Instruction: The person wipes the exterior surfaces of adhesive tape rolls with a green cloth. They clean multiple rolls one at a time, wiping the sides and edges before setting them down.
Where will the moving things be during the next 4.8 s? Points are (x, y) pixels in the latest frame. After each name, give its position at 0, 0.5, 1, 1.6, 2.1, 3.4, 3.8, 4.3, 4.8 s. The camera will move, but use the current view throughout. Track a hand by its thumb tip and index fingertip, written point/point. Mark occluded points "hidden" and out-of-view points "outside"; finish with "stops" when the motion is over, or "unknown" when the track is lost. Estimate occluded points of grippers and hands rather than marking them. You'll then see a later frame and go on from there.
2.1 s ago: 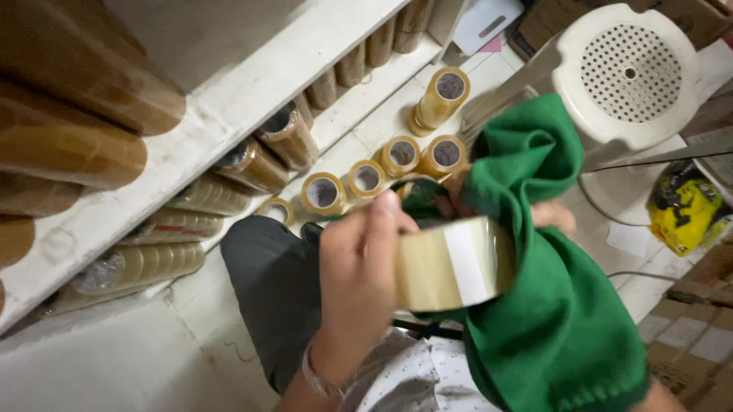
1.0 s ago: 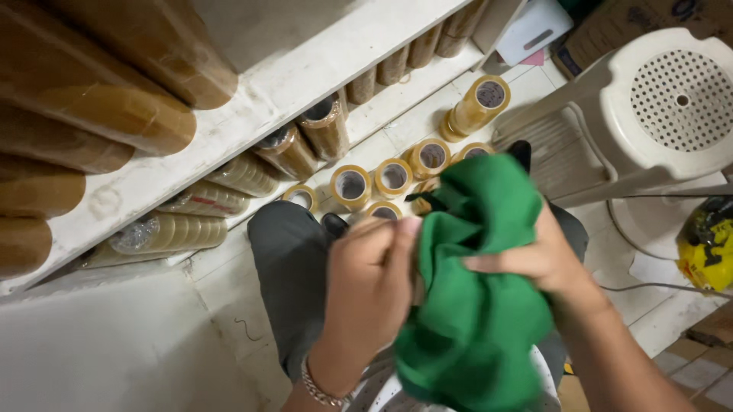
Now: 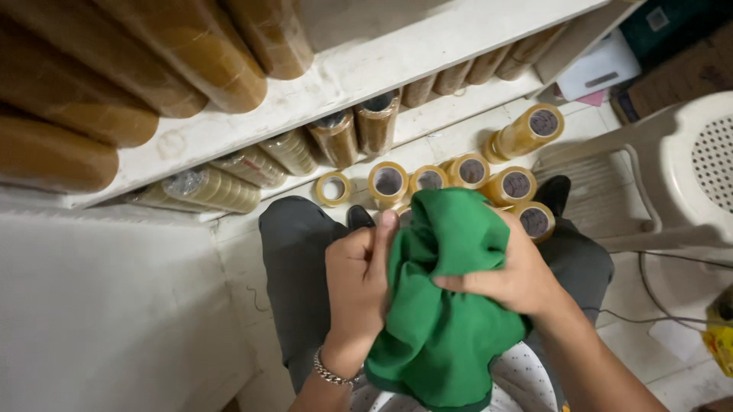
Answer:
green cloth: (444, 295) (493, 264) (561, 250) (563, 256) outside outside (669, 217) (619, 121) (545, 126)
clear yellowish tape roll: hidden (440, 269) (477, 257) (538, 261) (600, 265) (562, 296) (506, 211) (495, 174) (488, 141)
left hand: (390, 226)/(368, 280) (414, 215)/(382, 271) (446, 186)/(464, 239) (499, 207)/(459, 260) (629, 211)/(588, 253) (609, 240)/(514, 266) (484, 208)/(482, 212) (490, 192)/(476, 187) (489, 159)/(473, 152)
right hand: (436, 287)/(430, 218) (497, 250)/(481, 217) (569, 257)/(543, 240) (517, 294)/(528, 229) (672, 303)/(637, 250) (617, 296)/(615, 220) (601, 218)/(625, 191) (589, 173)/(599, 172) (527, 163)/(541, 156)

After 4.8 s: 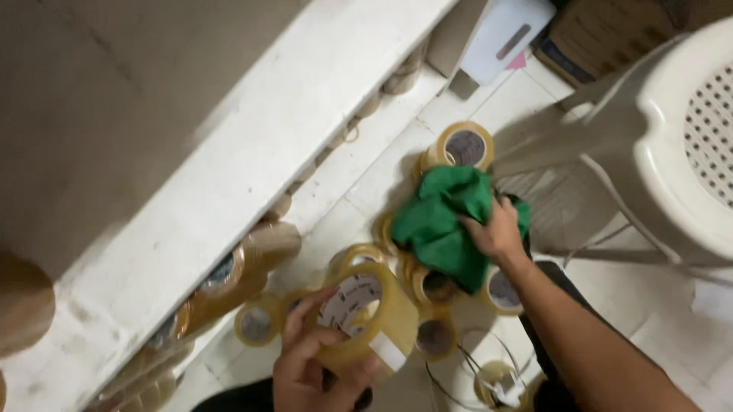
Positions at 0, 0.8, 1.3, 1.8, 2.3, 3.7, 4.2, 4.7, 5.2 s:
green cloth: (449, 223) (442, 208) (402, 172) (402, 172) (402, 172) (402, 172) (402, 172) (402, 172) (435, 209)
clear yellowish tape roll: (366, 320) (333, 201) (314, 130) (309, 37) (300, 18) outside outside hidden hidden
left hand: (377, 364)/(348, 357) (365, 250)/(329, 240) (359, 177)/(327, 181) (345, 91)/(261, 29) (335, 81)/(238, 23) outside unknown
right hand: (459, 222)/(473, 199) (468, 195)/(497, 171) (469, 154)/(497, 121) (342, 78)/(362, 22) (323, 65)/(354, 10) unknown

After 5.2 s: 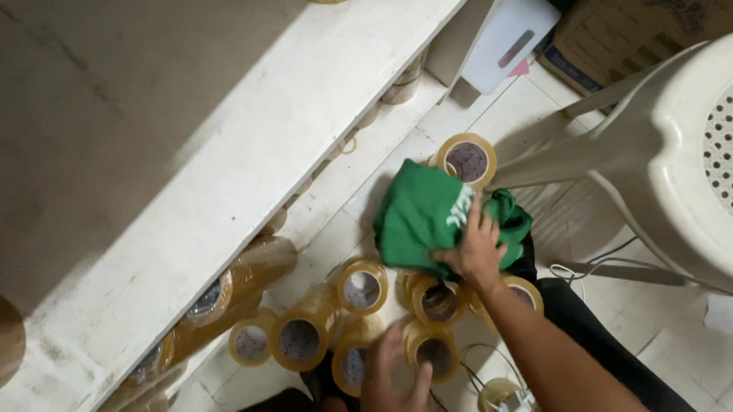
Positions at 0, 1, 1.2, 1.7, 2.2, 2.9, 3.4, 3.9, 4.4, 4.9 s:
green cloth: (438, 221) (422, 337) (438, 330) (509, 291) (552, 273) (542, 342) outside outside outside outside
clear yellowish tape roll: (466, 162) (466, 162) (466, 162) (466, 162) (461, 164) (477, 387) outside outside outside outside
left hand: (426, 370)/(400, 329) (408, 332)/(371, 310) (464, 337)/(431, 301) (479, 229)/(473, 216) (467, 212)/(468, 187) (492, 390)/outside outside outside outside outside
right hand: (429, 265)/(482, 196) (494, 352)/(494, 277) (440, 365)/(462, 278) (506, 296)/(500, 261) (549, 260)/(556, 247) (529, 396)/(546, 336) outside outside outside outside

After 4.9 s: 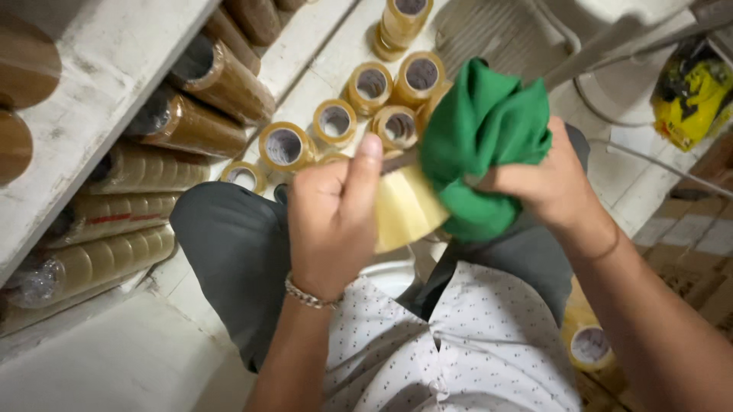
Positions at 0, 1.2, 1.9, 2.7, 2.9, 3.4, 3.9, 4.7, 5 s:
green cloth: (483, 147) (484, 169) (465, 217) (428, 232) (485, 192) (460, 224) (521, 149) (565, 157) (501, 171)
clear yellowish tape roll: (403, 206) hidden hidden hidden (412, 215) (412, 213) (412, 211) (416, 217) (411, 213)
left hand: (374, 145)/(340, 215) (402, 128)/(389, 218) (365, 142)/(362, 223) (393, 157)/(377, 216) (382, 159)/(352, 232) (389, 143)/(390, 196) (370, 144)/(343, 225) (350, 125)/(360, 211) (418, 135)/(390, 215)
right hand: (471, 199)/(468, 143) (484, 209)/(466, 157) (464, 269)/(447, 192) (435, 270)/(427, 201) (458, 227)/(443, 151) (432, 245)/(439, 165) (468, 217)/(467, 130) (505, 234)/(450, 133) (492, 229)/(463, 156)

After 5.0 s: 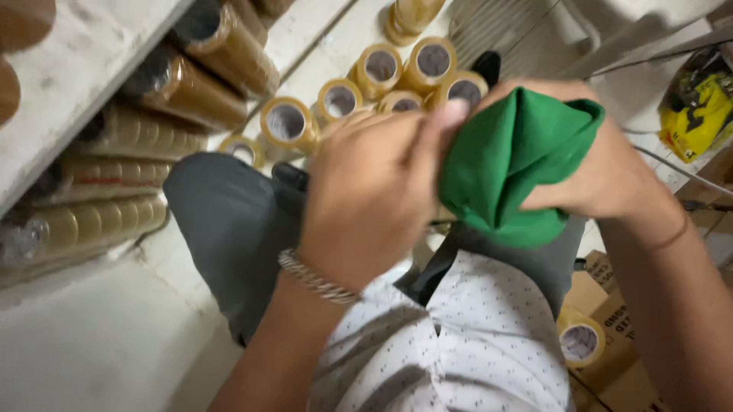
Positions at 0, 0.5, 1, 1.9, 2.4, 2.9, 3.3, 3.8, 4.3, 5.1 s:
green cloth: (515, 160) (500, 184) (572, 128) (552, 124) (522, 165) (539, 146) (554, 189) (516, 110) (551, 123) (600, 101)
clear yellowish tape roll: (423, 191) (414, 183) (432, 191) (434, 183) (442, 207) (434, 195) (432, 198) (429, 201) (427, 205) (425, 192)
left hand: (437, 109)/(398, 197) (394, 96)/(390, 200) (338, 99)/(386, 189) (387, 90)/(360, 193) (431, 122)/(403, 186) (420, 113)/(375, 203) (410, 112)/(391, 202) (383, 112)/(354, 196) (390, 128)/(361, 211) (352, 105)/(365, 193)
right hand: (501, 219)/(476, 143) (474, 241)/(451, 136) (536, 194)/(488, 119) (499, 196)/(480, 120) (483, 209)/(477, 149) (500, 178)/(513, 124) (463, 205)/(468, 106) (441, 208)/(475, 117) (484, 219)/(489, 126) (532, 230)/(518, 153)

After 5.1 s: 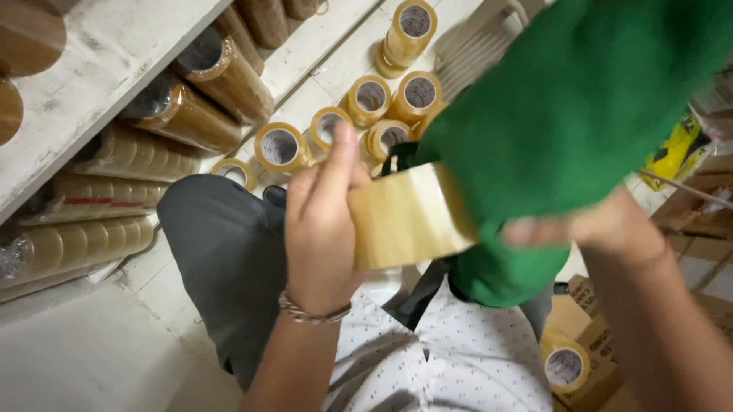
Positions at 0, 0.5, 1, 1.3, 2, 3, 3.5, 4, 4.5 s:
green cloth: (561, 137) (545, 139) (566, 141) (531, 156) (579, 140) (517, 154) (513, 176) (547, 166) (544, 165)
clear yellowish tape roll: (410, 215) (401, 221) (431, 228) (414, 229) (439, 228) (421, 251) (394, 241) (405, 235) (412, 229)
left hand: (344, 136)/(355, 215) (330, 153)/(366, 210) (360, 120)/(396, 206) (371, 131)/(381, 225) (386, 142)/(398, 214) (417, 166)/(397, 234) (362, 185)/(358, 173) (347, 148)/(375, 214) (362, 133)/(375, 215)
right hand: (508, 251)/(493, 181) (507, 239)/(496, 184) (508, 243)/(508, 181) (482, 259)/(477, 162) (525, 236)/(518, 172) (471, 249)/(464, 153) (461, 259)/(454, 173) (502, 246)/(496, 196) (490, 249)/(495, 168)

